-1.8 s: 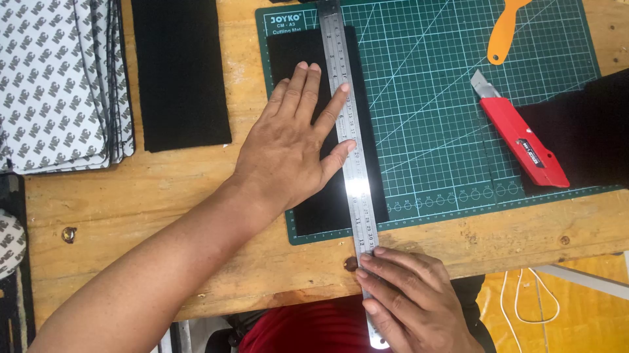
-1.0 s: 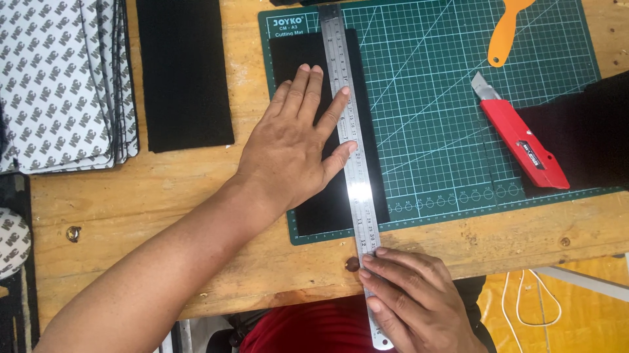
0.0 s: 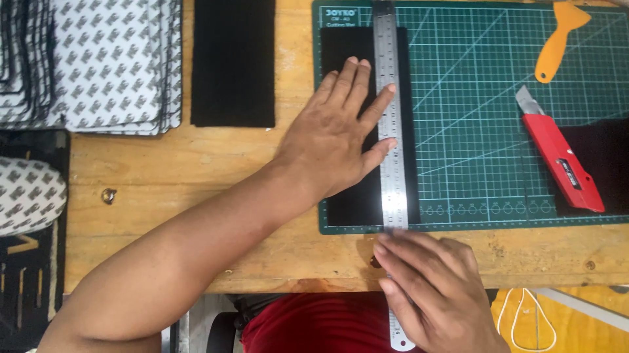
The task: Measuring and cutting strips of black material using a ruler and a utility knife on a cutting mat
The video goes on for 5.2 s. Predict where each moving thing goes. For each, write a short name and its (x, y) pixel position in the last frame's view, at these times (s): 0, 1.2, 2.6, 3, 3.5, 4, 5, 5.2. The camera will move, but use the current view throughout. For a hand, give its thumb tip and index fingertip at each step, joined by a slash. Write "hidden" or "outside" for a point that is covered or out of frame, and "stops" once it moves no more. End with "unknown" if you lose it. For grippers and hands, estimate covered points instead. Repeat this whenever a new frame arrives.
left hand: (396, 143)/(394, 84) (398, 141)/(396, 81) (399, 140)/(397, 81) (399, 141)/(397, 82) (400, 141)/(395, 85) (401, 152)/(396, 95) (393, 176)/(394, 87) (392, 176)/(394, 87)
right hand: (383, 280)/(376, 250) (427, 223)/(422, 190) (399, 225)/(391, 196) (399, 226)/(389, 196) (399, 226)/(389, 198) (399, 226)/(390, 198) (390, 300)/(385, 272) (390, 295)/(386, 270)

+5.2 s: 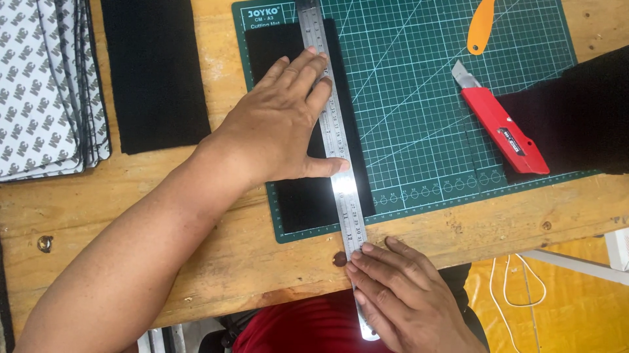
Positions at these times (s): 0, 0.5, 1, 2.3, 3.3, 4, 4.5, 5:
red utility knife: (501, 124) (501, 124) (501, 124) (501, 124) (501, 124) (496, 98) (399, 90) (356, 74)
steel ruler: (340, 165) (341, 163) (340, 163) (340, 165) (345, 170) (346, 171) (347, 173) (349, 175)
left hand: (344, 171)/(331, 80) (345, 171)/(330, 81) (344, 170)/(329, 71) (346, 171)/(329, 74) (348, 174)/(333, 71) stops
right hand: (354, 293)/(347, 268) (334, 314)/(348, 269) (336, 313)/(348, 269) (336, 311)/(350, 270) (489, 160)/(508, 127) (497, 123)/(510, 85) (398, 112)/(412, 67) (349, 105)/(367, 44)

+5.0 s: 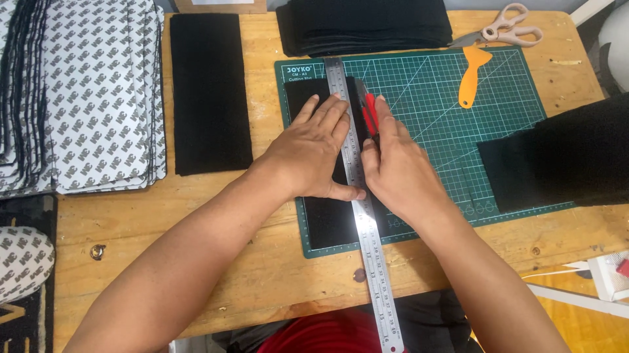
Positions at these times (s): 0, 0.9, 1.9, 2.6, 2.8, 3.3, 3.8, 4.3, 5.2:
red utility knife: (372, 120) (360, 110) (422, 96) (395, 107) (387, 109) (374, 112) (359, 109) stops
right hand: (367, 143)/(380, 97) (353, 128)/(367, 86) (406, 113)/(435, 73) (391, 127)/(407, 91) (378, 132)/(401, 90) (371, 131)/(387, 92) (357, 129)/(368, 89) (354, 126)/(360, 82) (351, 129)/(357, 84)

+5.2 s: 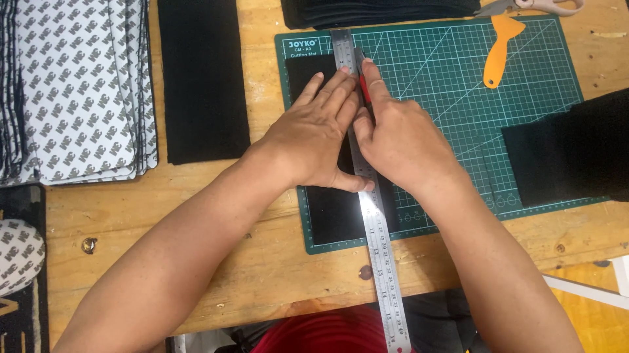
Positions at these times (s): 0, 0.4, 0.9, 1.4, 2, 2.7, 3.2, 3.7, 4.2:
red utility knife: (366, 90) (366, 94) (368, 106) (370, 117) (376, 144) (381, 170) (390, 188) (411, 219) (399, 223)
left hand: (371, 192)/(363, 88) (371, 192)/(361, 88) (372, 193)/(363, 88) (368, 192)/(364, 90) (371, 188)/(360, 92) (373, 189)/(359, 89) (372, 190)/(358, 88) (368, 189)/(358, 90) (370, 191)/(355, 106)
right hand: (360, 113)/(368, 60) (362, 117)/(368, 64) (364, 134)/(371, 79) (366, 144)/(372, 90) (372, 173)/(378, 115) (376, 202)/(384, 144) (387, 219)/(393, 157) (394, 262)/(431, 200) (388, 260)/(417, 202)

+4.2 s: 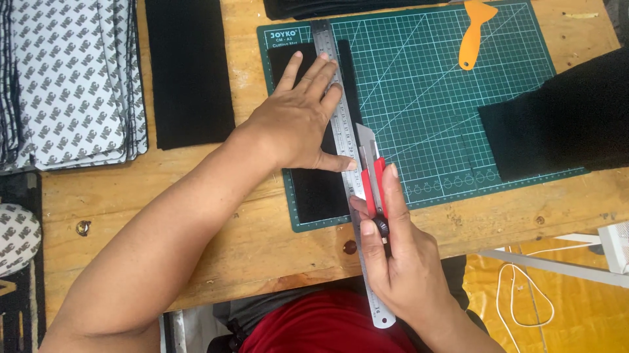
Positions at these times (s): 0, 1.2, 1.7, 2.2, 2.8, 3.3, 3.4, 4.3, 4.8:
red utility knife: (375, 191) (397, 168) (367, 150) (363, 148) (360, 147) (360, 153) (360, 155) (368, 181) (370, 198)
left hand: (353, 171)/(337, 91) (357, 186)/(343, 99) stops
right hand: (366, 227)/(391, 170) (391, 201)/(408, 138) (362, 181)/(371, 123) (360, 176)/(367, 120) (356, 174)/(363, 119) (355, 181)/(364, 127) (355, 185)/(363, 129) (365, 216)/(369, 157) (366, 237)/(373, 178)

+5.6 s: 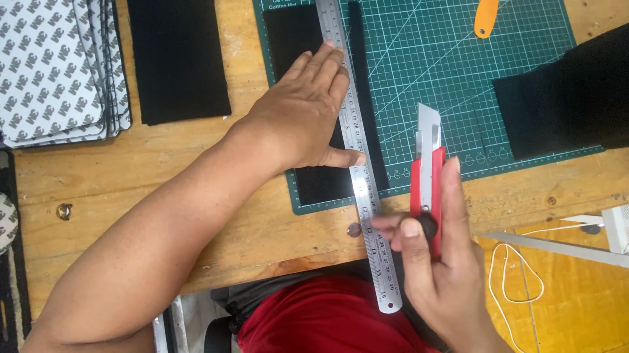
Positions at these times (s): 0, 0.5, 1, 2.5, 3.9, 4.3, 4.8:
red utility knife: (428, 191) (417, 190) (397, 185) (379, 190) (380, 165) (388, 163) (378, 168)
left hand: (360, 165)/(346, 69) (363, 163)/(353, 81) stops
right hand: (407, 224)/(453, 160) (402, 224)/(440, 160) (389, 223)/(405, 160) (373, 234)/(383, 168) (377, 191)/(382, 137) (385, 196)/(396, 137) (376, 195)/(384, 142)

